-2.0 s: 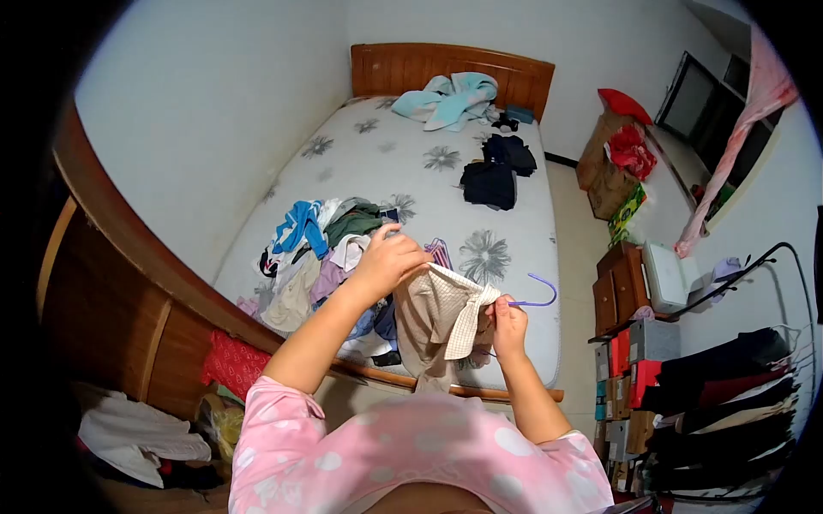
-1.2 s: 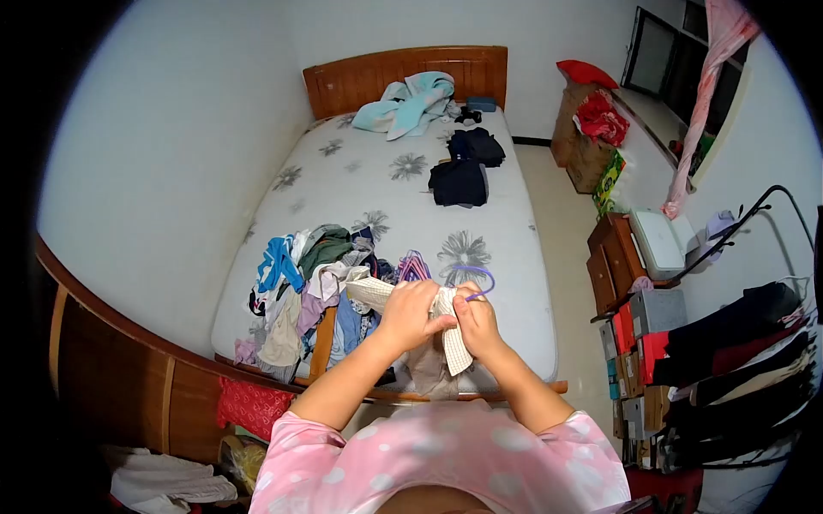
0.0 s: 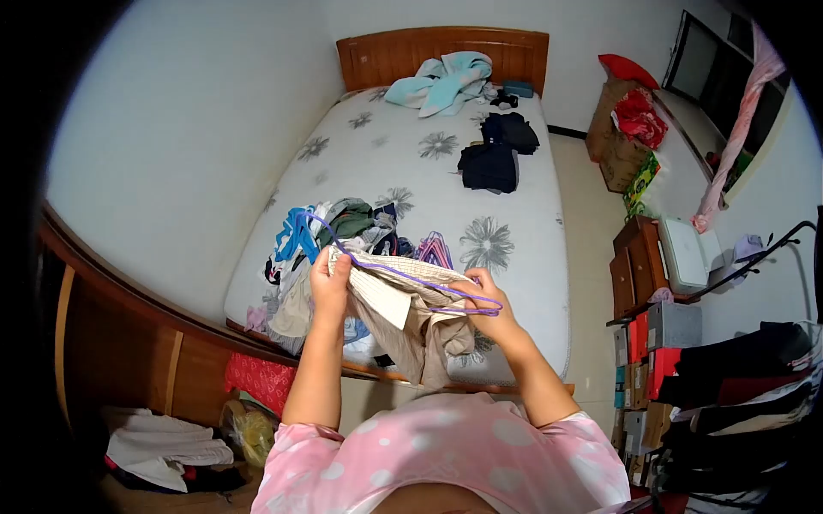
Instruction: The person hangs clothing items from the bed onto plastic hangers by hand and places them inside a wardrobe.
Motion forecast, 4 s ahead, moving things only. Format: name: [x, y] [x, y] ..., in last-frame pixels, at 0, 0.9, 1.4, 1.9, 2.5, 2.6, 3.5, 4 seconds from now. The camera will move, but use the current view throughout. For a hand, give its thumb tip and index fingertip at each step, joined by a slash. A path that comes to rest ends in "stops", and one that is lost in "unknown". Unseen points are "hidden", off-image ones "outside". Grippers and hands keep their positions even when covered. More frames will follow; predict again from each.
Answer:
beige checked shirt: [409, 311] [434, 306] [444, 325] [439, 331] [437, 310] [426, 310] [437, 333] [440, 328]
purple plastic hanger: [399, 275] [385, 248] [405, 272] [422, 282] [468, 245] [478, 242] [447, 267] [462, 266]
left hand: [344, 252]/[349, 252] [358, 249]/[349, 256] [383, 269]/[373, 275] [413, 283]/[393, 281] [369, 275]/[369, 265] [346, 268]/[349, 260] [396, 272]/[396, 265] [408, 280]/[405, 276]
right hand: [472, 299]/[455, 284] [485, 340]/[467, 310] [463, 295]/[483, 250] [461, 285]/[452, 271] [501, 271]/[499, 254] [513, 267]/[511, 250] [493, 289]/[492, 273] [502, 290]/[501, 271]

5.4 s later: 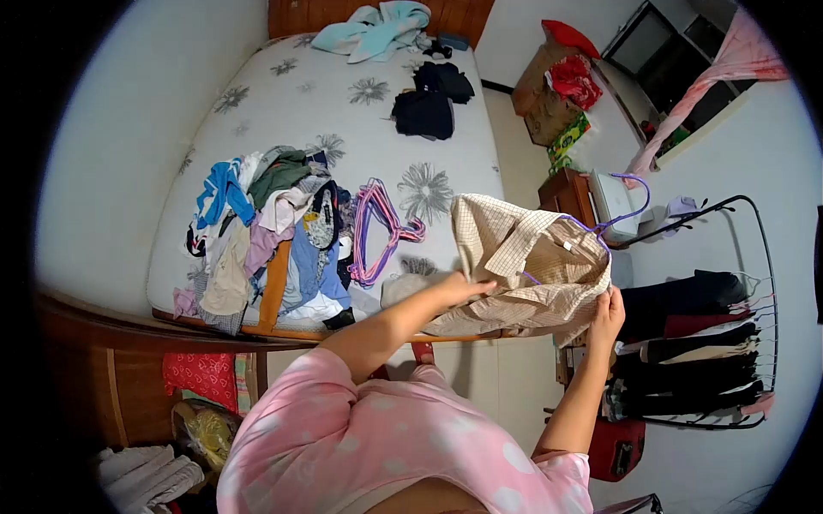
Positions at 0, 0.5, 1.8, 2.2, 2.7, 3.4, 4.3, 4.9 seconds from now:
beige checked shirt: [527, 276] [495, 289] [457, 283] [469, 271] stops
purple plastic hanger: [589, 231] [518, 227] [465, 219] stops
blue and white jacket: [222, 191] [222, 191] [222, 191] [222, 191] [218, 183] [234, 204] [306, 197] [335, 223]
left hand: [491, 285]/[485, 280] [468, 271]/[476, 280] [398, 258]/[396, 255] [280, 212]/[279, 210] [242, 207]/[240, 203] [269, 239]/[268, 243] [298, 215]/[310, 202] [318, 194]/[315, 200]
right hand: [604, 291]/[600, 286] [551, 258]/[550, 261] [465, 236]/[464, 228] [375, 230]/[373, 224] [333, 223]/[330, 223] [292, 208]/[283, 203] [354, 203]/[343, 182] [356, 202]/[351, 160]

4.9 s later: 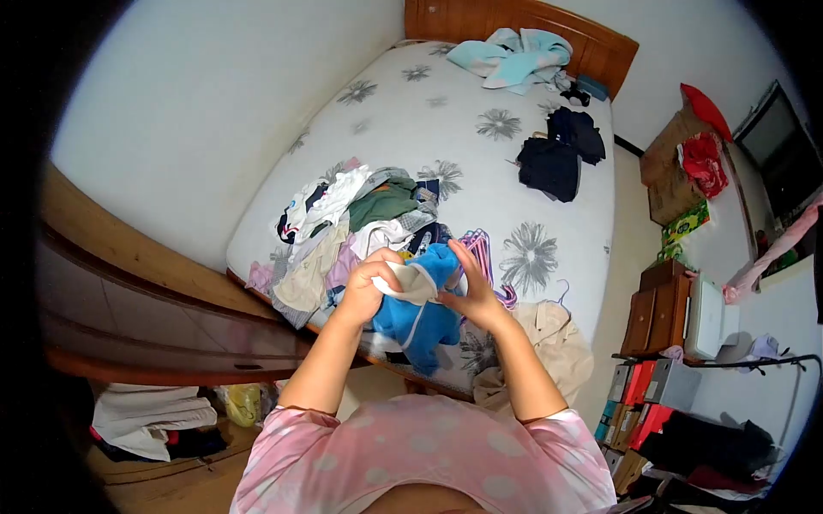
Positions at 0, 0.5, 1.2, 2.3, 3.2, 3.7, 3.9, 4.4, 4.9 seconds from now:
blue and white jacket: [418, 302] [397, 312] [437, 325] [425, 315] [411, 323] [387, 331] [379, 335] [366, 394] [353, 422]
pale pink plastic hanger: hidden hidden hidden hidden [484, 280] [476, 324] [458, 394] [411, 430] [422, 449]
left hand: [401, 284]/[396, 291] [389, 285]/[381, 295] [427, 308]/[430, 281] [390, 286]/[396, 290] [373, 300]/[381, 302] [336, 304]/[349, 300] [326, 315]/[345, 305] [315, 386]/[335, 379] [365, 479]/[377, 458]
right hand: [443, 295]/[451, 246] [431, 305]/[432, 292] [440, 300]/[435, 282] [490, 296]/[488, 302] [478, 284]/[476, 282] [490, 316]/[493, 324] [496, 388]/[486, 389] [427, 439]/[428, 431] [412, 443]/[405, 434]

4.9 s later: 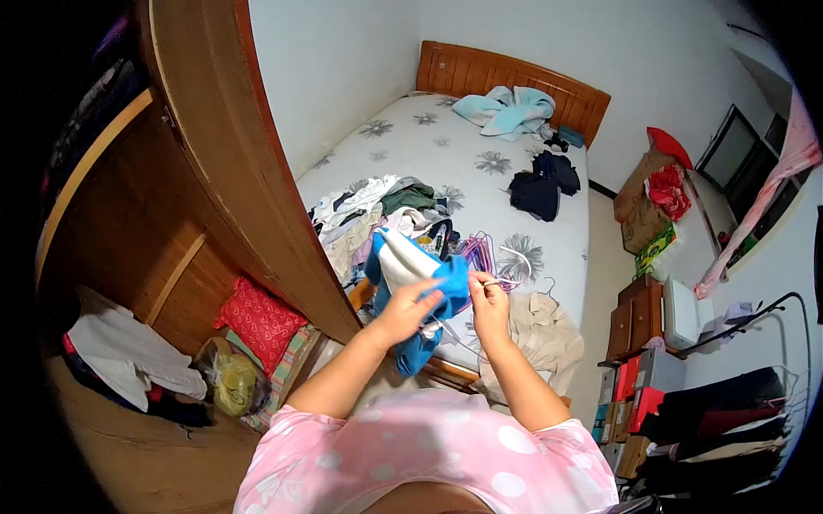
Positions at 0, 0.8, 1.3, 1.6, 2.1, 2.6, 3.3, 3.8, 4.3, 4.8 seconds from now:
blue and white jacket: [414, 289] [524, 301] [507, 298] [501, 279] [487, 294] [484, 279] [502, 285] [486, 266] [487, 259] [488, 281]
pale pink plastic hanger: [478, 289] [554, 288] [523, 281] [507, 273] [515, 285] [488, 263] [493, 264] [475, 240] [470, 242] [472, 245]
left hand: [441, 296]/[448, 285] [519, 276]/[511, 267] [488, 250]/[485, 249] [483, 242]/[478, 247] [482, 252]/[482, 251] [456, 253]/[450, 244] [456, 255]/[449, 251] [444, 239]/[436, 232] [449, 255]/[441, 243] [451, 263]/[442, 254]
right hand: [472, 280]/[466, 276] [553, 282]/[547, 285] [581, 272]/[566, 276] [551, 287]/[542, 288] [492, 281]/[485, 274] [528, 292]/[522, 269] [564, 278]/[557, 260] [530, 288]/[528, 275] [530, 257]/[541, 239] [520, 257]/[524, 245]

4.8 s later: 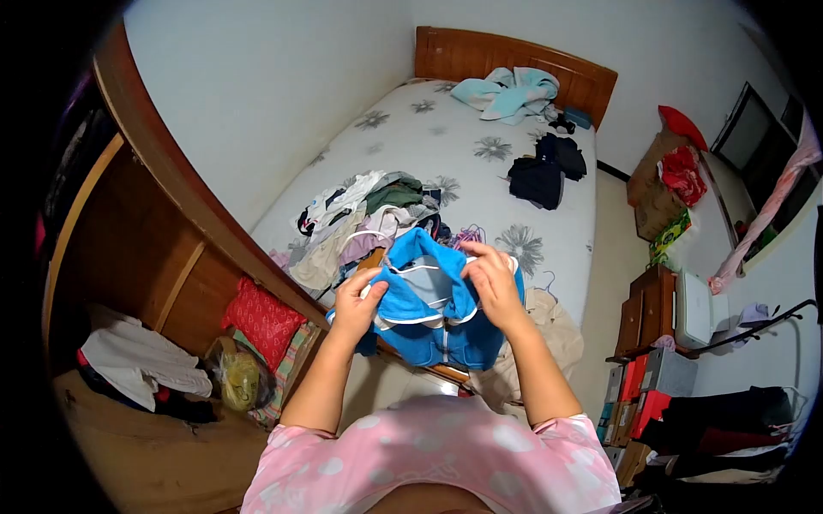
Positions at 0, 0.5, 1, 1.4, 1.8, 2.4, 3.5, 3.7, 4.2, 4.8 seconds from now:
blue and white jacket: [428, 302] [436, 293] [454, 297] [442, 296] [459, 295] [550, 360] [527, 337] stops
pale pink plastic hanger: [409, 263] [442, 261] [454, 253] [452, 240] [498, 249] [603, 332] [542, 298] stops
left hand: [387, 284]/[383, 272] [368, 278]/[365, 276] [387, 273]/[386, 267] [380, 255]/[378, 256] [395, 283]/[392, 269] [498, 344]/[505, 348] [497, 324]/[492, 320] [484, 329]/[479, 321] [456, 308]/[456, 307] [417, 306]/[419, 307]
right hand: [464, 276]/[470, 261] [486, 273]/[498, 267] [501, 270]/[511, 269] [510, 273]/[512, 263] [544, 293]/[548, 290] [616, 374]/[616, 371] [565, 317]/[568, 318] [566, 316]/[568, 314] [503, 289]/[502, 291] [476, 286]/[478, 289]

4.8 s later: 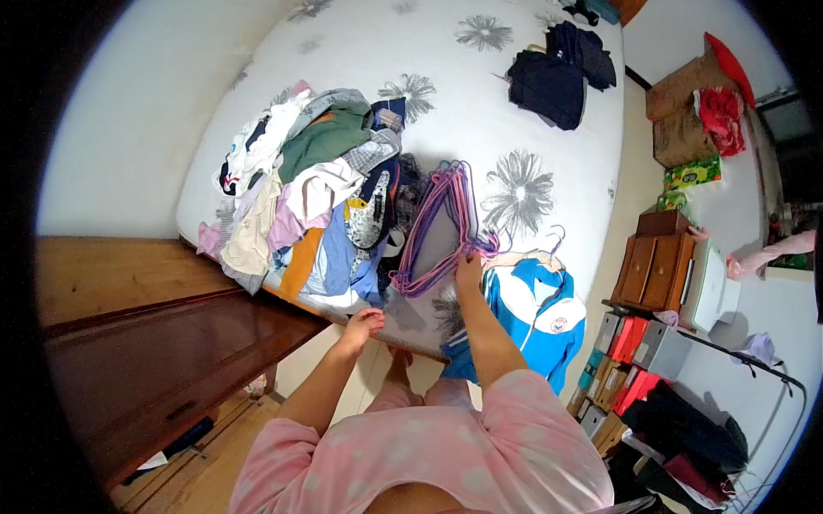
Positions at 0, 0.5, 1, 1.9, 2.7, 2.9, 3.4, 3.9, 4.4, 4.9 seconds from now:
purple plastic hanger: [453, 231] [445, 257] [408, 308] [392, 217] [431, 232] [444, 267] [547, 319] [705, 362] [684, 284] [614, 361]
white T-shirt: [270, 139] [270, 139] [270, 139] [277, 138] [301, 208] [352, 273] [459, 335] [523, 301] [532, 289] [539, 298]
left hand: [378, 315]/[381, 312] [335, 275]/[334, 266] [311, 274]/[311, 275] [275, 150]/[269, 143] [383, 256]/[376, 248] [405, 342]/[394, 327] [400, 399]/[397, 386] [468, 356]/[453, 336] [474, 432]/[523, 398] [630, 376]/[642, 334]
right hand: [459, 255]/[462, 258] [480, 308]/[476, 300] [463, 325]/[459, 318] [428, 228]/[422, 232] [432, 289]/[428, 257] [422, 327]/[424, 290] [566, 353]/[560, 335] [681, 401]/[674, 376] [683, 303]/[668, 297] [585, 376]/[608, 347]

